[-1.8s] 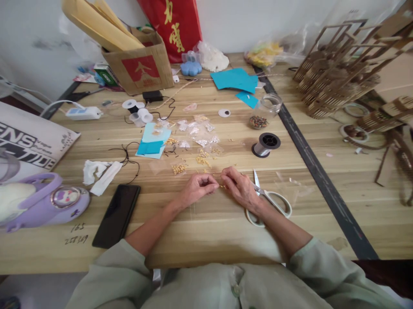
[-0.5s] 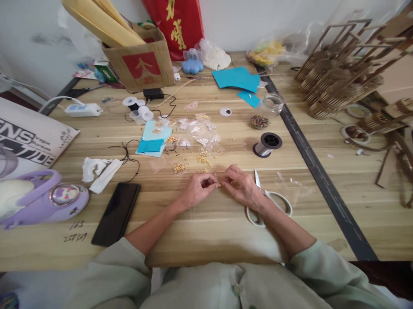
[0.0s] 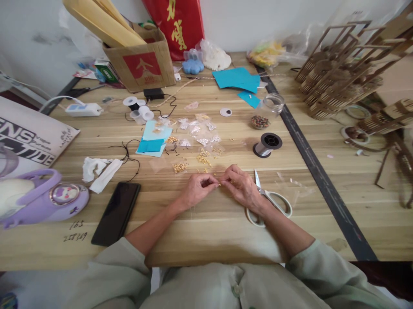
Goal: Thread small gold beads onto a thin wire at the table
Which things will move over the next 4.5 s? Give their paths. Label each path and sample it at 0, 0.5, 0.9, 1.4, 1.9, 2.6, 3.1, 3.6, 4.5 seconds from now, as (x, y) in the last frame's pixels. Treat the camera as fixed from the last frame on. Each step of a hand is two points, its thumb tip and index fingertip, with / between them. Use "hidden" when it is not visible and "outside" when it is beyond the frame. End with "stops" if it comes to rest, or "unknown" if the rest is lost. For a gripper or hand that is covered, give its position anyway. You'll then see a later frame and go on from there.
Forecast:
thin beading wire: (214, 184) (214, 184) (214, 183) (212, 182) (212, 183) (212, 183) (212, 184) (212, 188) (204, 182)
left hand: (219, 185)/(218, 187) (220, 187)/(219, 189) (218, 184)/(217, 188) (218, 181)/(217, 186) (217, 185)/(217, 187) (217, 185)/(217, 186) (218, 187)/(217, 186) (219, 190)/(217, 191) (209, 182)/(209, 186)
right hand: (223, 182)/(221, 184) (222, 181)/(222, 186) (222, 181)/(219, 183) (221, 181)/(218, 182) (221, 182)/(218, 184) (220, 182)/(218, 183) (220, 182)/(221, 182) (242, 168)/(237, 160) (266, 211)/(264, 192)

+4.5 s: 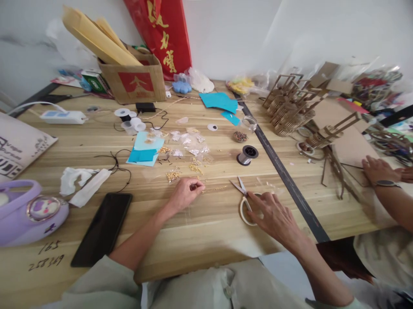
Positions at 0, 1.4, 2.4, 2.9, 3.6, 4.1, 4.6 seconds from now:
white-handled scissors: (249, 199) (226, 212) (225, 206) (223, 209) (222, 208) stops
left hand: (204, 187)/(204, 191) (206, 183)/(202, 184) stops
right hand: (252, 210)/(249, 194) (234, 209)/(221, 212) (232, 205)/(221, 207) (226, 211)/(215, 204) (226, 209)/(217, 206) (228, 206)/(219, 207) (228, 203)/(220, 207)

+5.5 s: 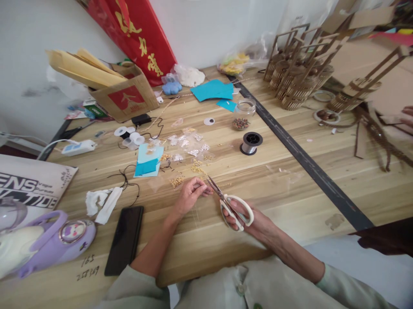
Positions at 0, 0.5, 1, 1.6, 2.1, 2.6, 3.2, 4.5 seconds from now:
white-handled scissors: (228, 204) (229, 204) (230, 202) (241, 205) (244, 217) stops
fine gold bead chain: (219, 185) (219, 185) (220, 185) (218, 188) (218, 188) (218, 188) (228, 189) (211, 188)
right hand: (231, 202)/(226, 208) (231, 202)/(228, 208) (231, 202)/(228, 206) (242, 216)/(233, 202) (246, 217)/(243, 217) (231, 186)/(229, 188) (243, 186)/(241, 186) (217, 190)/(218, 189)

